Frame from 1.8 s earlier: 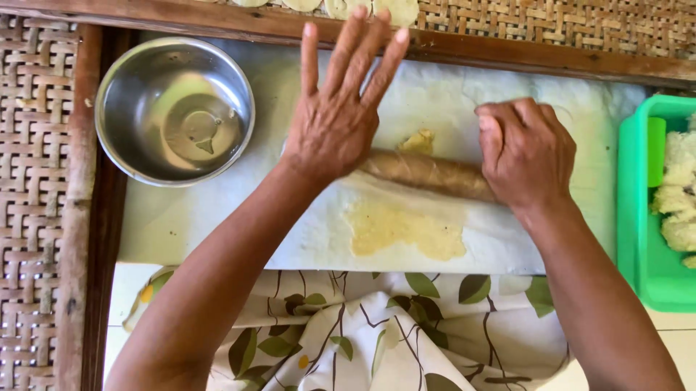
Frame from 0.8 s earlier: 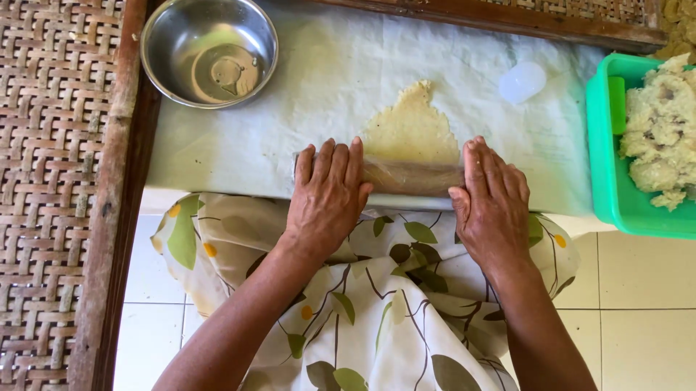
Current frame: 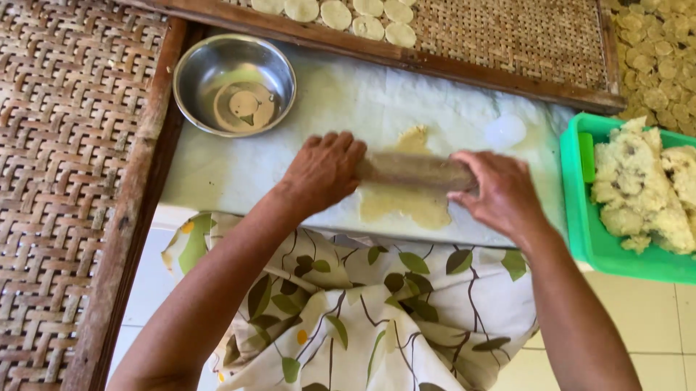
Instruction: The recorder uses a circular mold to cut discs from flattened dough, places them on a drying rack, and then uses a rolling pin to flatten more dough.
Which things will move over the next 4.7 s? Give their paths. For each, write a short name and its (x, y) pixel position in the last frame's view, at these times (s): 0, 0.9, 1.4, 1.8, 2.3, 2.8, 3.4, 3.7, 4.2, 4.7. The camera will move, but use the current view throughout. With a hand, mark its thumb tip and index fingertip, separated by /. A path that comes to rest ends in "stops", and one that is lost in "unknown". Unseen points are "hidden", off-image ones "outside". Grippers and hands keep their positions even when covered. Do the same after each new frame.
plastic-wrapped wooden rolling pin: (400, 169) (398, 130) (398, 132) (395, 156) (401, 173) (405, 179) (399, 188) (398, 193) (393, 204) (394, 212)
left hand: (355, 179)/(358, 152) (374, 98)/(383, 43) (372, 97)/(378, 41) (372, 150)/(356, 113) (370, 189)/(358, 146) (387, 151)/(392, 112) (383, 167)/(373, 138) (382, 173)/(370, 144) (380, 194)/(368, 159) (369, 232)/(371, 188)
right hand: (448, 200)/(455, 157) (440, 97)/(439, 73) (441, 100)/(444, 64) (434, 140)/(441, 108) (446, 180)/(454, 150) (453, 157)/(444, 132) (460, 175)/(452, 146) (459, 180)/(451, 150) (459, 199)/(451, 163) (442, 241)/(435, 194)

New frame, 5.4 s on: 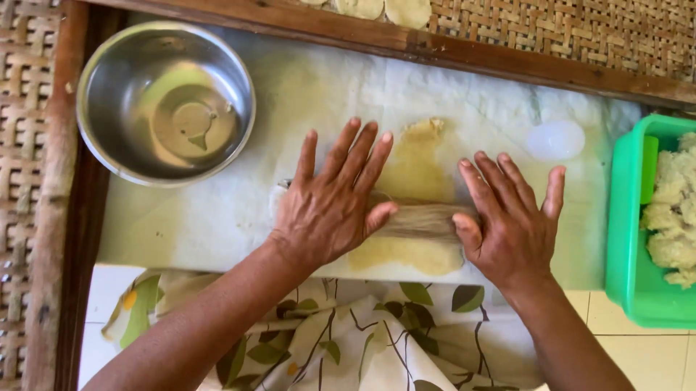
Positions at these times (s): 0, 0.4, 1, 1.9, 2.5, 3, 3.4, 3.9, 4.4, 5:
plastic-wrapped wooden rolling pin: (400, 216) (414, 162) (393, 206) (394, 256) (405, 179) (397, 175) (395, 222) (394, 246) (398, 240) (401, 172)
left hand: (396, 211)/(385, 138) (376, 82)/(413, 17) (377, 195)/(365, 145) (337, 261)/(348, 229) (385, 141)/(389, 74) (379, 150)/(371, 84) (353, 241)/(340, 192) (322, 280)/(338, 235) (323, 257)/(328, 224) (344, 124)/(329, 126)
right hand: (454, 209)/(465, 163) (482, 111)/(486, 77) (457, 221)/(471, 175) (463, 297)/(463, 245) (476, 151)/(468, 120) (459, 158)/(464, 123) (461, 218)/(459, 186) (459, 260)/(467, 223) (457, 274)/(477, 226) (490, 139)/(483, 146)

